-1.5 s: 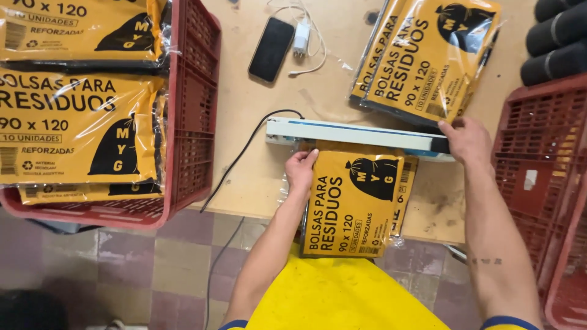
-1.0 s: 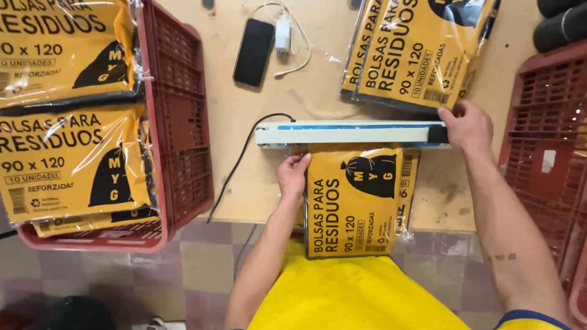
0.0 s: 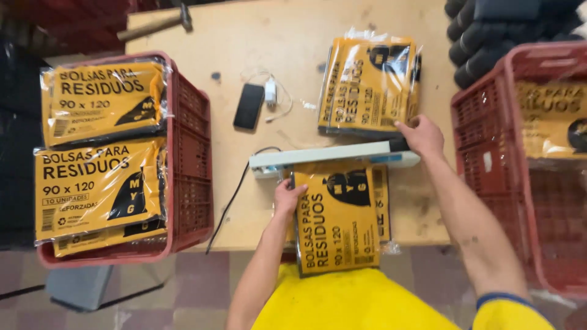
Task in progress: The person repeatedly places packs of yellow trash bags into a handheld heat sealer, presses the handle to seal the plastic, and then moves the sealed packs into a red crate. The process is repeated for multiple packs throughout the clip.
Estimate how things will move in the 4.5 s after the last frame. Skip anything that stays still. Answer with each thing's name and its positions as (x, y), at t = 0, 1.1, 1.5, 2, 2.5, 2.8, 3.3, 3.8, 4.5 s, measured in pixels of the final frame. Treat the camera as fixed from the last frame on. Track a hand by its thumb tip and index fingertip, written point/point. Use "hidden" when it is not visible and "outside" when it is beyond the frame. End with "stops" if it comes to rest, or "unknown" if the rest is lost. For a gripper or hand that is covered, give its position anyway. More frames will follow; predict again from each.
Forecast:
yellow pack of trash bags: (336, 218) outside (545, 115) stops
yellow pack of trash bags: (376, 84) (376, 84) (376, 84) (376, 84) (364, 81) (345, 26) (339, 217) (321, 226) (336, 218)
left hand: (314, 191)/(301, 184) (333, 209)/(338, 198) (314, 214)/(318, 209) (286, 196)/(289, 191) (254, 191)/(256, 185) (266, 161)/(265, 148) (301, 233)/(304, 219) (314, 232)/(307, 221) (302, 181)/(301, 191)
right hand: (393, 126)/(407, 126) outside (586, 124)/outside (398, 86)/(412, 58) (378, 63)/(392, 62) (364, 43)/(378, 35) (403, 161)/(409, 164) (362, 196)/(365, 185) (372, 163)/(373, 164)

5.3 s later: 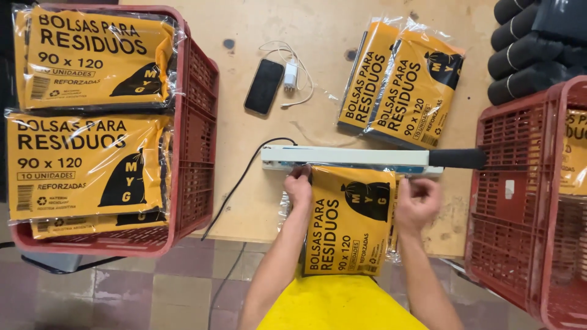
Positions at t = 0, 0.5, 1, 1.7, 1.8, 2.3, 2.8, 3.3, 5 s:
white heat sealer with black handle: (358, 159) (356, 159) (351, 164) (348, 160) (347, 159) (346, 156) (357, 155) stops
yellow pack of trash bags: (349, 220) (351, 221) (349, 222) (348, 219) (347, 219) (345, 219) (350, 225) (369, 245) outside
yellow pack of trash bags: (417, 90) (417, 90) (417, 90) (417, 90) (417, 90) (417, 90) (417, 90) (417, 90) (406, 85)
left hand: (310, 167)/(310, 168) (306, 170)/(307, 171) (306, 176)/(304, 179) (314, 180)/(310, 179) (316, 181)/(311, 179) (324, 190)/(310, 181) (333, 211)/(325, 201) (351, 249)/(346, 229) (304, 225)/(309, 216)
right hand: (407, 176)/(417, 179) (453, 147)/(454, 141) (441, 151)/(435, 147) (437, 154)/(429, 148) (436, 154)/(429, 148) (432, 146)/(427, 142) (462, 173)/(457, 169) (382, 256)/(394, 233) (413, 81)/(435, 88)

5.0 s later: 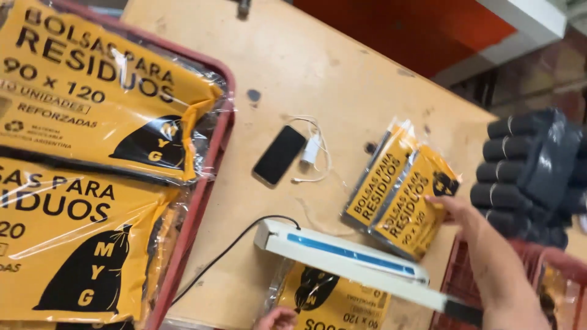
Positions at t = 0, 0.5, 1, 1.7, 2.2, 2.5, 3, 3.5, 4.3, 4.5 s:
yellow pack of trash bags: (417, 202) (421, 203) (409, 193) outside outside outside (325, 327) (330, 327) stops
left hand: (290, 326)/(296, 313) (297, 292)/(301, 281) unknown
right hand: (424, 200)/(437, 208) (428, 199)/(442, 203) (435, 192)/(441, 193) outside outside outside/(364, 318) (376, 279)/(375, 279) (379, 283)/(377, 282) (380, 270)/(383, 274) (398, 285)/(405, 293)

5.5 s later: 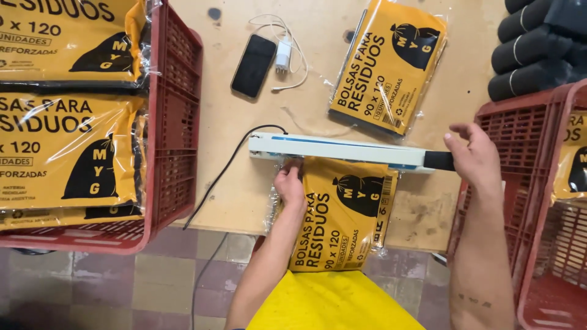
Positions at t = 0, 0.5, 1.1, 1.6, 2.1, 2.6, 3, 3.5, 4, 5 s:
left hand: (296, 164)/(300, 167) (301, 166)/(299, 165) (302, 167)/(297, 165) (298, 165)/(299, 164) (299, 165)/(300, 166) (296, 168)/(299, 167) (300, 164)/(298, 168) (299, 163)/(298, 169) (299, 168)/(298, 171) (328, 184)/(317, 177)
right hand: (452, 134)/(451, 127) (383, 166)/(382, 165) (387, 162)/(390, 165) (460, 136)/(468, 134) (423, 135)/(427, 136) (440, 131)/(446, 122) (421, 140)/(427, 134) (412, 142)/(416, 138) (410, 141)/(414, 139) (416, 144)/(423, 144)

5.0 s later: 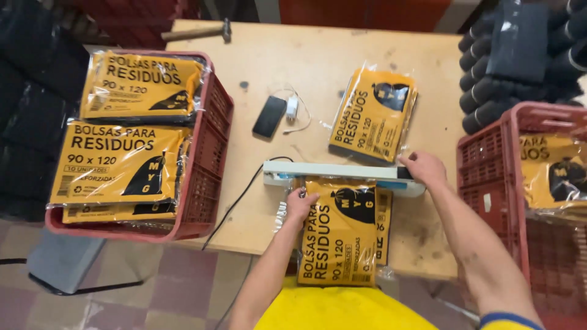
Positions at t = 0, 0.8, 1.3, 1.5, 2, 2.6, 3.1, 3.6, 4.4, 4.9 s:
yellow pack of trash bags: (339, 234) (340, 258) (527, 220) outside (541, 154) stops
yellow pack of trash bags: (374, 115) (374, 115) (374, 115) (374, 115) (374, 115) (369, 109) (334, 59) (333, 204) (328, 236) (331, 232)
left hand: (327, 199)/(318, 196) (327, 255)/(320, 239) (312, 224)/(316, 221) (312, 225)/(315, 222) (300, 220)/(303, 218) (269, 228)/(271, 227) (269, 185)/(272, 182) (307, 206)/(307, 200) (310, 202)/(307, 200) (302, 188)/(304, 190)
right hand: (397, 160)/(406, 164) (344, 273)/(353, 252) (571, 262)/(574, 247) outside (501, 93)/(510, 87) (384, 105)/(395, 102) (352, 64)/(361, 62) (394, 212)/(392, 191) (364, 199)/(370, 204) (375, 179)/(374, 181)

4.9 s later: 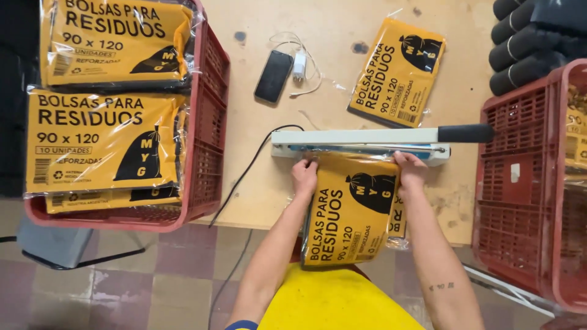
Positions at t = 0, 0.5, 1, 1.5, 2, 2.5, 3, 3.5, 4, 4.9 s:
white heat sealer with black handle: (365, 142) (365, 142) (365, 142) (361, 145) (357, 149) (354, 152) (354, 151) (357, 149) (377, 145) (377, 145)
yellow pack of trash bags: (350, 211) (352, 206) (356, 205) (356, 204) (356, 202) (360, 200) (359, 202) (360, 209) (370, 218) outside
left hand: (318, 163)/(319, 165) (320, 154)/(319, 156) (320, 154)/(319, 155) (314, 158)/(317, 158) (318, 159)/(316, 164) (320, 158)/(317, 163) (318, 159)/(317, 164) (331, 162)/(321, 163) (342, 196)/(332, 184) (334, 220)/(334, 215)
right hand: (396, 153)/(395, 155) (397, 156)/(400, 158) (404, 154)/(407, 157) (457, 110)/(463, 111) (431, 129)/(438, 134) (428, 132)/(433, 137) (428, 132)/(432, 137) (430, 128)/(434, 133) (401, 202)/(402, 189) outside

